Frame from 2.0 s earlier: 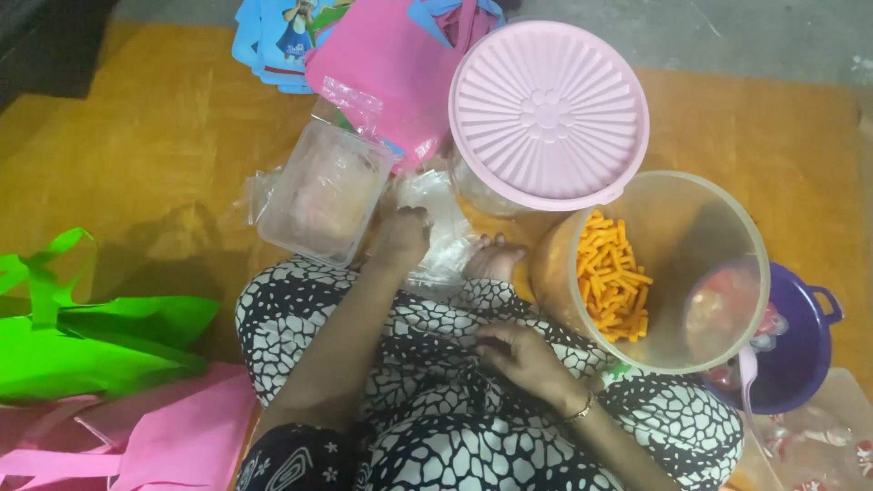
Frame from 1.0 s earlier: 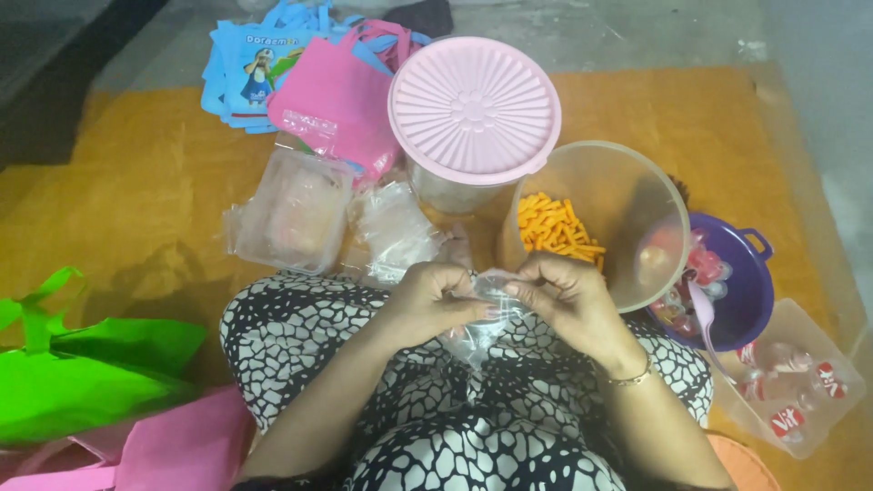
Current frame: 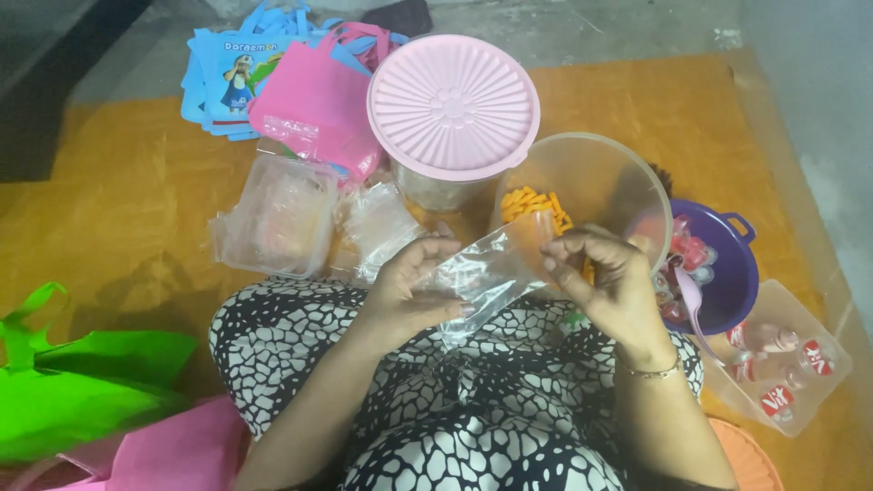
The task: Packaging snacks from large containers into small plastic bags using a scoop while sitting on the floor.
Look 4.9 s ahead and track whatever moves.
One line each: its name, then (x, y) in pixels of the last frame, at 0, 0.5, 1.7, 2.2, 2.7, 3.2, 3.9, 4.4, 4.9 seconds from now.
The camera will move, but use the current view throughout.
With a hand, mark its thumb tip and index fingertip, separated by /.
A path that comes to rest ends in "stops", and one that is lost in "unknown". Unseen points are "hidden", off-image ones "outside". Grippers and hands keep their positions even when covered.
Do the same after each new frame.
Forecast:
small clear zip bag: (494, 273) (485, 271) (473, 265) (438, 257) (420, 255) (372, 270) (372, 241) (366, 221) (370, 215)
pink plastic scoop: (692, 300) (692, 300) (758, 258) (592, 189) (503, 166) (526, 180) (595, 212) (461, 62) (464, 105)
round pink ribbed lid: (453, 106) (453, 106) (453, 106) (453, 106) (453, 110) (505, 119) (587, 218) stops
left hand: (468, 312)/(460, 253) (435, 273)/(420, 227) (494, 285)/(484, 229) (454, 278)/(442, 221) (440, 271)/(430, 225) (392, 275)/(374, 232) (391, 249)/(377, 211) (380, 227)/(361, 187) (388, 227)/(371, 188)
right hand: (542, 261)/(544, 253) (556, 261)/(553, 272) (768, 253)/(767, 281) (578, 193)/(580, 196) (509, 189)/(516, 155) (568, 185)/(558, 162) (578, 283)/(579, 193) (471, 72)/(465, 68) (445, 138)/(446, 146)

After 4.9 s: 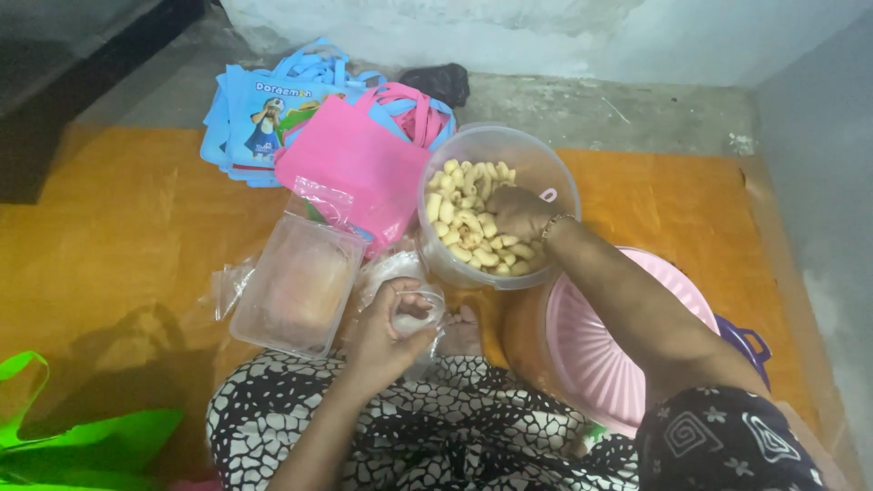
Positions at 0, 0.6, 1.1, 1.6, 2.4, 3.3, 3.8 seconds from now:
small clear zip bag: (416, 316) (460, 231) (526, 172) (510, 172) (477, 160) (487, 183) (508, 174)
pink plastic scoop: (518, 205) (516, 194) (583, 127) (532, 127) (551, 132) (537, 212) (531, 210)
left hand: (434, 332)/(419, 287) (477, 257)/(454, 198) (541, 190)/(519, 138) (540, 179)/(500, 130) (498, 187)/(470, 146) (506, 209)/(482, 203) (528, 205)/(511, 178)
right hand: (490, 227)/(487, 231) (531, 190)/(523, 190) (628, 118)/(606, 127) (537, 173)/(543, 117) (532, 153)/(552, 147) (512, 217)/(513, 205) (515, 208)/(513, 204)

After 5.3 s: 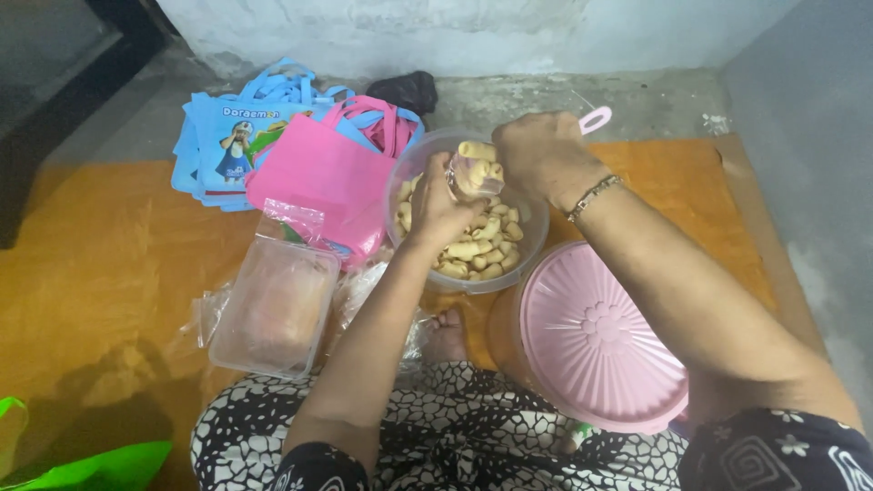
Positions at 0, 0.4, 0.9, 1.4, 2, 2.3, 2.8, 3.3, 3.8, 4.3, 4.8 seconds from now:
small clear zip bag: (471, 181) (467, 175) (478, 214) (491, 225) (504, 234) (493, 253) (495, 260) (480, 264) (483, 245) (447, 239) (393, 232)
pink plastic scoop: (511, 150) (497, 139) (484, 154) (513, 167) (513, 186) (505, 204) (507, 206) (481, 221) (488, 197) (520, 141) (484, 201)
left hand: (486, 201)/(455, 159) (486, 188)/(448, 156) (507, 220)/(482, 161) (491, 234)/(486, 210) (502, 254)/(504, 189) (503, 249)/(507, 204) (509, 258)/(507, 210) (486, 230)/(497, 204) (483, 279)/(474, 205) (458, 233)/(454, 192) (392, 206)/(390, 189)
right hand: (509, 172)/(509, 160) (524, 141)/(532, 160) (504, 175)/(497, 157) (531, 189)/(519, 173) (536, 202)/(520, 188) (529, 219)/(514, 205) (521, 221)/(505, 183) (513, 228)/(491, 207) (516, 218)/(500, 199) (508, 186)/(514, 154) (477, 201)/(483, 193)

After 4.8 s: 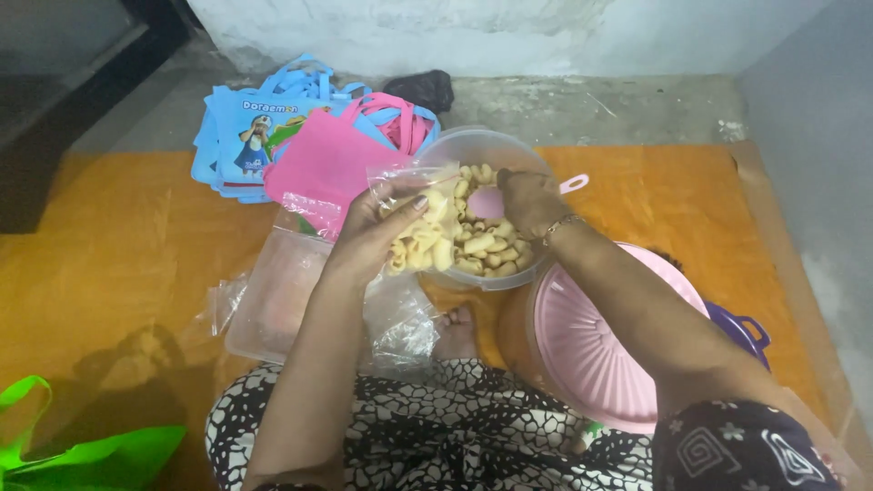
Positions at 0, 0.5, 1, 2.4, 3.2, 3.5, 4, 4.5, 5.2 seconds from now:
small clear zip bag: (419, 225) (414, 225) (432, 219) (487, 238) (489, 241) (484, 245) (484, 249) stops
pink plastic scoop: (505, 199) (490, 208) (523, 188) (495, 181) (484, 177) (477, 185) (487, 193) (496, 189) (511, 164)
left hand: (420, 199)/(417, 183) (413, 204)/(406, 184) (450, 207)/(440, 172) (516, 240)/(508, 192) (503, 229)/(508, 175) (502, 228)/(510, 184) (498, 226)/(515, 194) (499, 228)/(484, 171) (495, 201)/(486, 202)
right hand: (497, 200)/(504, 192) (498, 203)/(492, 195) (545, 182)/(535, 176) (517, 200)/(505, 183) (499, 206)/(483, 187) (504, 202)/(491, 185) (502, 217)/(506, 199) (501, 219)/(506, 190) (509, 198)/(509, 199)

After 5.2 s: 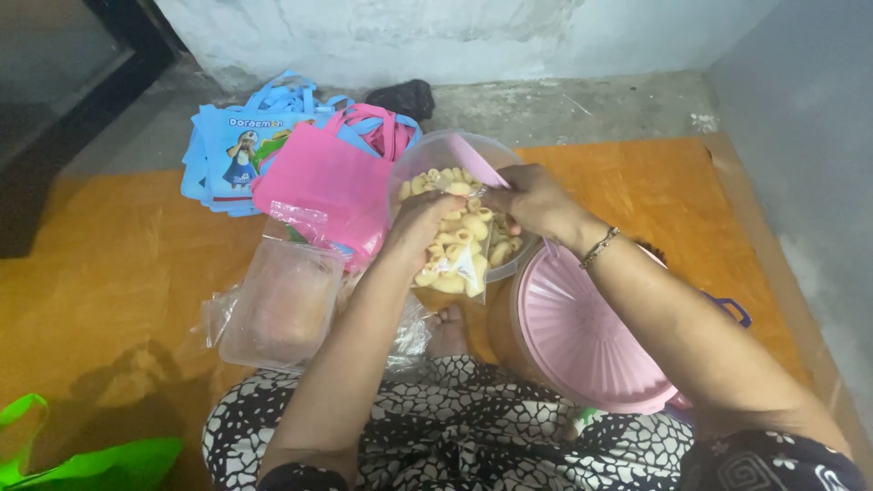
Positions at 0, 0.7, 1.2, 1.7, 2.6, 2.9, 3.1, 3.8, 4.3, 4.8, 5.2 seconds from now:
small clear zip bag: (456, 248) (460, 248) (481, 265) (524, 370) (554, 434) (530, 427) (542, 422) (532, 433) (543, 430) (552, 457) (566, 480)
pink plastic scoop: (480, 164) (478, 183) (519, 226) (611, 381) (614, 464) (611, 478) (604, 489) (617, 481) (665, 480) (638, 486) outside
left hand: (468, 199)/(460, 202) (474, 199)/(472, 204) (494, 251)/(489, 223) (552, 383)/(563, 368) (590, 469)/(604, 482) (597, 463)/(599, 476) (598, 463)/(596, 473) (578, 445)/(577, 444) (588, 458)/(579, 458) (632, 481)/(620, 487) (625, 486)/outside
right hand: (480, 196)/(482, 198) (492, 207)/(493, 206) (510, 252)/(518, 248) (587, 394)/(595, 388) (594, 484)/(605, 476) (598, 488)/(603, 470) (596, 490)/(600, 475) outside/(608, 473) (638, 477)/(636, 476) (629, 490)/(629, 480) outside

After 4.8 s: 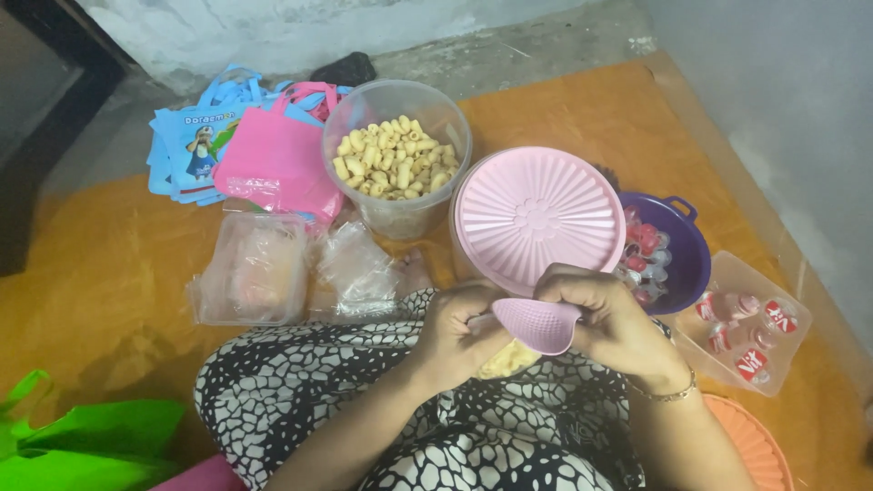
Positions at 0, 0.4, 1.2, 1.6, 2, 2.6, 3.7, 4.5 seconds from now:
small clear zip bag: (505, 352) (521, 370) (451, 315) (411, 291) (351, 285) (340, 287) (359, 142) (359, 142)
pink plastic scoop: (540, 325) (555, 341) (622, 222) (685, 171) (505, 100) (448, 124) (583, 294) (479, 361)
round pink ribbed lid: (539, 221) (539, 221) (537, 221) (577, 203) (426, 145) (404, 149) (400, 141) (400, 141)
left hand: (532, 319)/(523, 327) (529, 327)/(520, 336) (453, 311)/(440, 316) (389, 295)/(387, 286) (301, 279)/(300, 285) (293, 278)/(291, 281) (338, 264)/(323, 267) (351, 269)/(332, 271)
right hand: (532, 329)/(533, 321) (539, 340)/(543, 336) (598, 225)/(634, 221) (655, 193)/(657, 203) (490, 128)/(502, 130) (469, 139)/(479, 134) (561, 327)/(554, 307) (498, 380)/(484, 366)

